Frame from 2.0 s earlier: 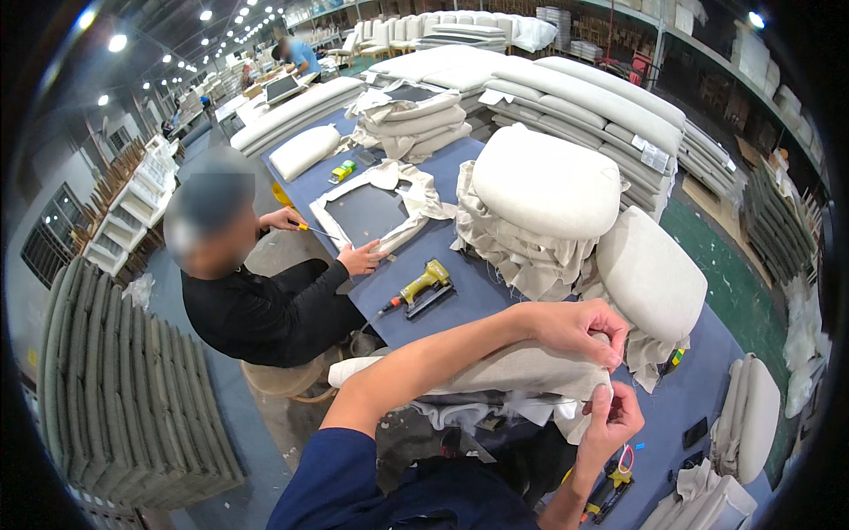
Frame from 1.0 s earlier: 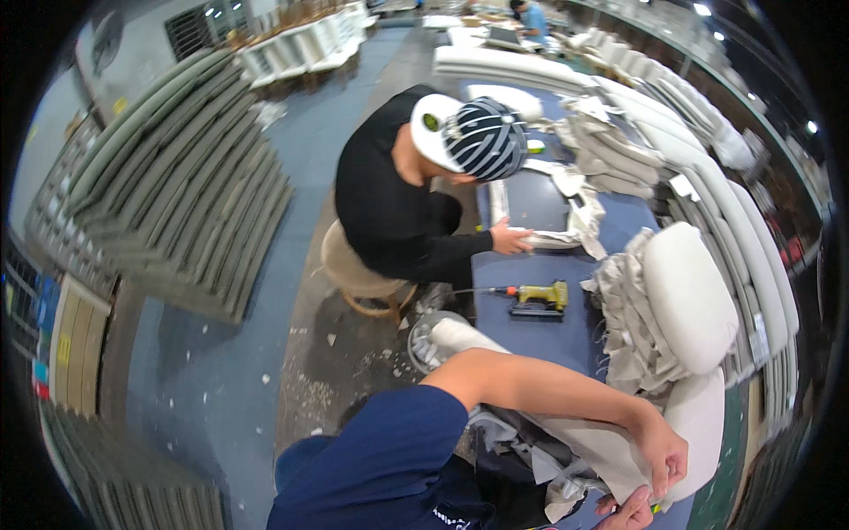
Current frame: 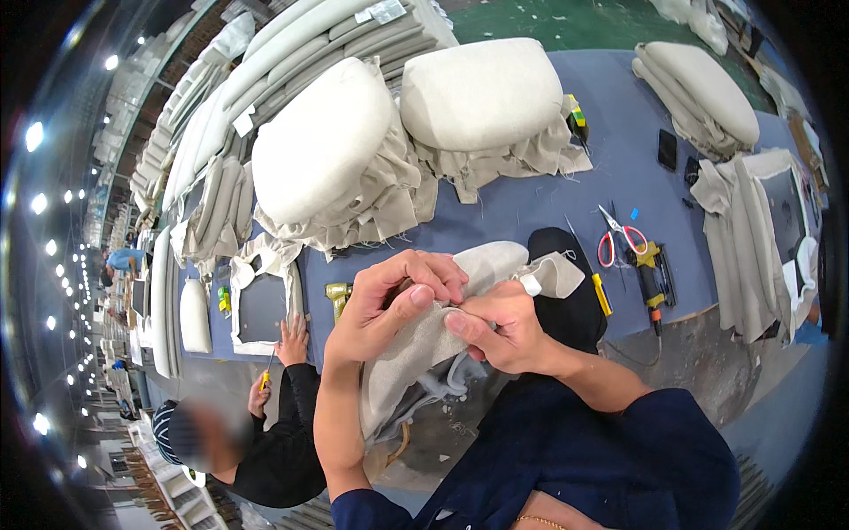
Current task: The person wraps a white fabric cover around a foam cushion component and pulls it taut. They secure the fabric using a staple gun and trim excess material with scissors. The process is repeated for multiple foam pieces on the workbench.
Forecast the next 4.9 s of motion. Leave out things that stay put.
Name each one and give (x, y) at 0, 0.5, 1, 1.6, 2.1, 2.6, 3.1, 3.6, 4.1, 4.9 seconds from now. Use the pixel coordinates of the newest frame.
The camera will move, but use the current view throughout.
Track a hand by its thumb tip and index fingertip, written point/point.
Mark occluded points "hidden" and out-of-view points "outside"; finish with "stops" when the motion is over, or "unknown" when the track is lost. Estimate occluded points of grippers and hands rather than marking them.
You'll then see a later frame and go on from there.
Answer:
seat cushion with off-white fabric cover and black underside: (431, 344) (420, 356) (408, 347) (418, 345) (415, 354) (514, 330) (511, 314) (450, 328) (398, 356) (380, 323)
left hand: (432, 292)/(442, 298) (411, 306)/(422, 293) (410, 311)/(413, 291) (428, 300)/(433, 289) (435, 285)/(436, 270) (470, 264)/(453, 265) (483, 255)/(469, 250) (417, 253)/(401, 265) (403, 218)/(395, 218) (397, 218)/(396, 214)
right hand: (450, 319)/(473, 347) (414, 323)/(448, 355) (415, 312)/(443, 339) (438, 307)/(451, 318) (446, 285)/(457, 298) (500, 272)/(500, 266) (506, 268)/(497, 246) (432, 274)/(425, 267) (410, 233)/(436, 254) (415, 224)/(453, 253)

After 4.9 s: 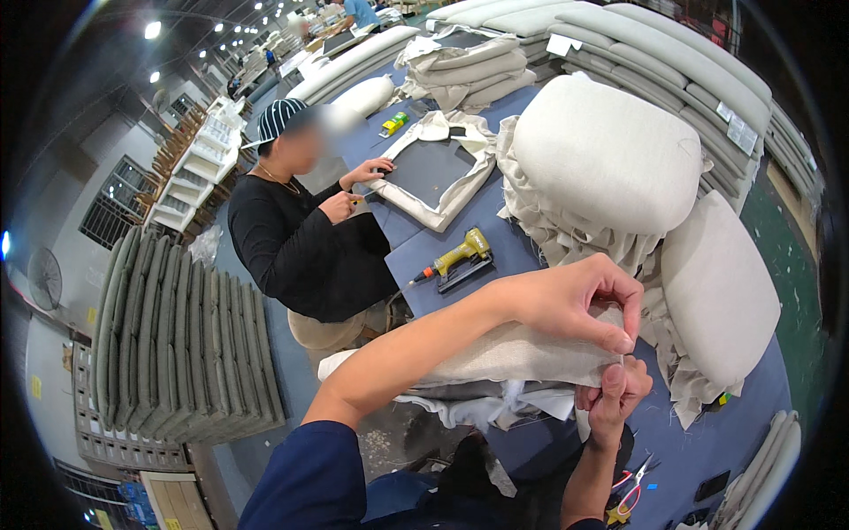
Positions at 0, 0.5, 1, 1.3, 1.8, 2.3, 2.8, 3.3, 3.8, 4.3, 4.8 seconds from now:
seat cushion with off-white fabric cover and black underside: (497, 371) (499, 364) (558, 346) (573, 347) (555, 384) (528, 409) (571, 417) (587, 440) (563, 427) (533, 401) (525, 407)
yellow and black pneumatic staple gun: (618, 518) (618, 518) (618, 518) (618, 518) (618, 518) (618, 518) (618, 518) (618, 518) (605, 518) outside (671, 515)
left hand: (620, 354)/(621, 343) (596, 365)/(627, 338) (581, 344)/(614, 311) (581, 353)/(602, 318) (574, 373)/(607, 341) (586, 389)/(616, 361) (585, 406)/(617, 377) (590, 430)/(620, 413) (660, 398)/(675, 378) (664, 382)/(682, 360) (666, 390)/(685, 364)
right hand: (615, 363)/(593, 399) (608, 377)/(582, 404) (583, 353)/(568, 373) (577, 353)/(564, 371) (580, 385)/(591, 376) (567, 390)/(576, 400) (594, 409)/(593, 416) (588, 424)/(593, 436) (612, 513)/(631, 512) outside (663, 509)/(667, 508)

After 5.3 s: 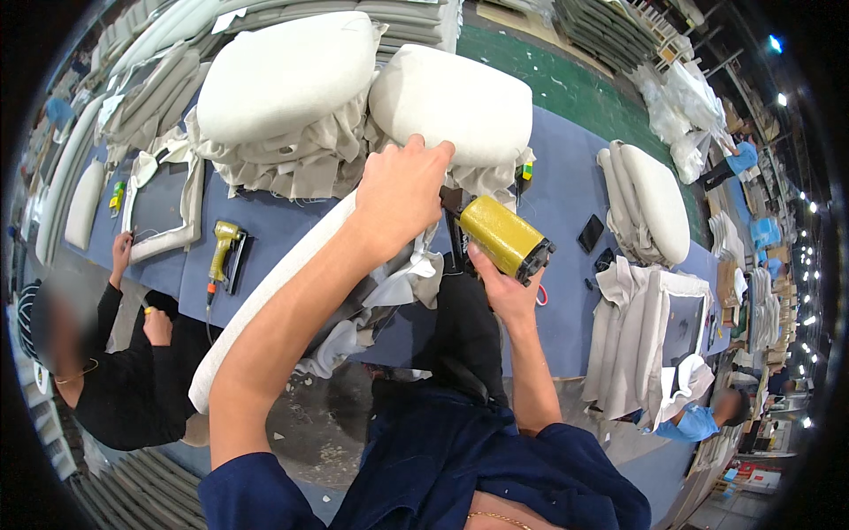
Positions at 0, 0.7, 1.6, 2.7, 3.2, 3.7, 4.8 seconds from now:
seat cushion with off-white fabric cover and black underside: (345, 298) (358, 317) (336, 313) (302, 306) (347, 290) (337, 294) (412, 289)
yellow and black pneumatic staple gun: (496, 238) (533, 275) (549, 334) stops
red-and-white-handled scissors: (540, 294) (540, 294) (540, 294) (517, 281) (520, 268) (519, 279) (519, 279)
left hand: (425, 196)/(437, 164) (470, 222)/(478, 187) (437, 176)/(429, 174) (398, 152)/(377, 185) (338, 134)/(315, 159) (353, 131)/(321, 166) (345, 172)/(333, 179)
right hand: (471, 248)/(479, 231) (524, 282)/(534, 272) (494, 301)/(511, 291) (494, 279)/(504, 264) (488, 268)/(500, 252) (723, 441)/(731, 441) (690, 359)/(693, 353)

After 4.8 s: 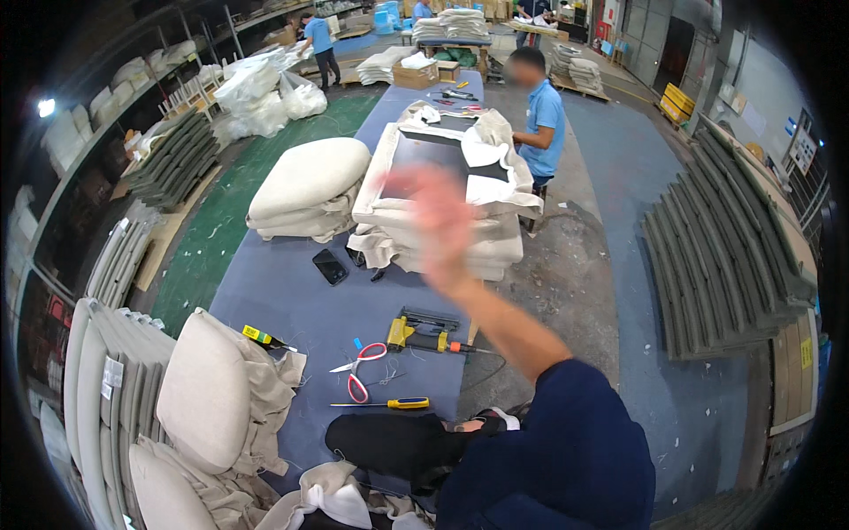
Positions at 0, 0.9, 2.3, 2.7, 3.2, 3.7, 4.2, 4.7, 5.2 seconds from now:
seat cushion with off-white fabric cover and black underside: (332, 510) outside outside (336, 519) (326, 518) (309, 488) (296, 473) (306, 509) (319, 518)
yellow and black pneumatic staple gun: (422, 334) (422, 334) (422, 334) (422, 334) (422, 334) (422, 334) (413, 336) (393, 335) (275, 441)
yellow-handled screwdriver: (395, 404) (375, 421) (345, 422) (386, 397) (376, 394) stops
left hand: outside (251, 523)/(280, 526) outside/(253, 527) (309, 529)/(253, 521) outside/(250, 506) (283, 492)/(241, 466) (267, 479)/(230, 453) (227, 488)/(219, 474) (212, 462)/(231, 467)
right hand: (414, 223)/(412, 212) (375, 425)/(369, 418) (341, 421)/(337, 416) (393, 406)/(385, 393) (262, 517)/(248, 511) (261, 466)/(249, 458) (428, 359)/(417, 332) (394, 348)/(396, 329) (292, 466)/(280, 434)

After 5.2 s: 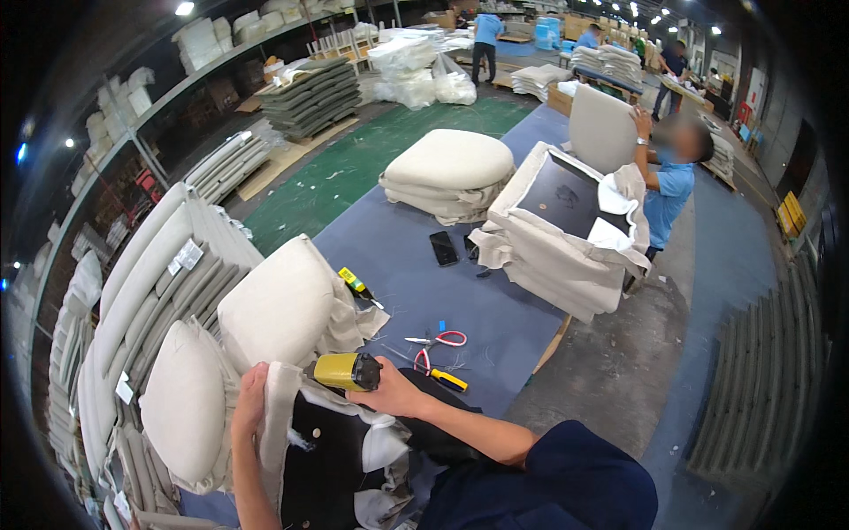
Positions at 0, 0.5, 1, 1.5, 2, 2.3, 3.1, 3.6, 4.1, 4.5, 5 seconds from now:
seat cushion with off-white fabric cover and black underside: (332, 457) (333, 463) (333, 458) (334, 456) (336, 454) (334, 453) (317, 470) (317, 466) (307, 483) stops
yellow and black pneumatic staple gun: (346, 372) (339, 398) (353, 381) (334, 353) (341, 368) (337, 368) (340, 380) (345, 392) (320, 411) (303, 402) (312, 427)
left hand: (262, 366)/(276, 378) (271, 370)/(279, 372) (298, 374)/(285, 348) (296, 378)/(283, 344) (296, 377)/(289, 341) (290, 382)/(283, 346) (308, 385)/(294, 348) (312, 398)/(292, 353) (263, 404)/(261, 398) (278, 415)/(251, 385) (283, 439)/(255, 387)
right hand: (345, 401)/(347, 369) (339, 421)/(338, 403) (339, 402)/(339, 387) (321, 374)/(327, 353) (320, 390)/(329, 371) (319, 387)/(329, 362) (342, 398)/(345, 385) (344, 408)/(351, 399) (330, 424)/(331, 414) (312, 419)/(310, 405) (324, 442)/(321, 428)

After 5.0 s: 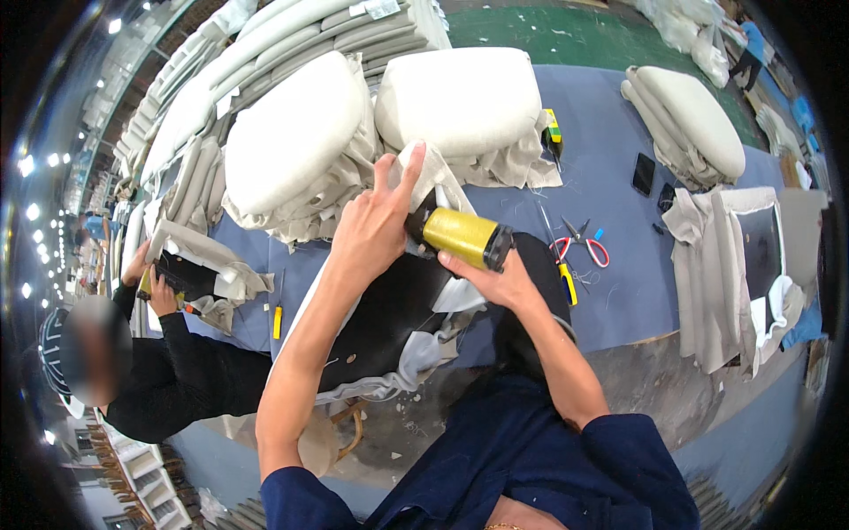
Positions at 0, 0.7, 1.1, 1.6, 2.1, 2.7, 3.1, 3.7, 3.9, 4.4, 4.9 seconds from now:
seat cushion with off-white fabric cover and black underside: (385, 291) (363, 300) (356, 310) (367, 309) (398, 334) (351, 328) (360, 316) (364, 336) (382, 328) (335, 341) (342, 335)
yellow and black pneumatic staple gun: (463, 237) (464, 254) (448, 243) (438, 276) (524, 332) (432, 271) (421, 274) (496, 314) (488, 336) (398, 302) (402, 324)
left hand: (396, 222)/(416, 147) (355, 205)/(370, 203) (364, 241)/(349, 192) (363, 268)/(354, 192) (392, 253)/(412, 241) (349, 266)/(327, 226) (352, 273)/(341, 218) (364, 298)/(370, 246) (359, 282)/(384, 267) (321, 305)/(298, 268) (330, 323)/(316, 267)
right hand: (443, 257)/(448, 239) (437, 276)/(444, 260) (419, 261)/(421, 255) (414, 297)/(418, 276) (490, 353)/(495, 336) (406, 295)/(411, 277) (398, 298)/(402, 279) (467, 337)/(475, 325) (458, 358)/(468, 341) (375, 325)/(379, 305) (388, 354)/(393, 330)

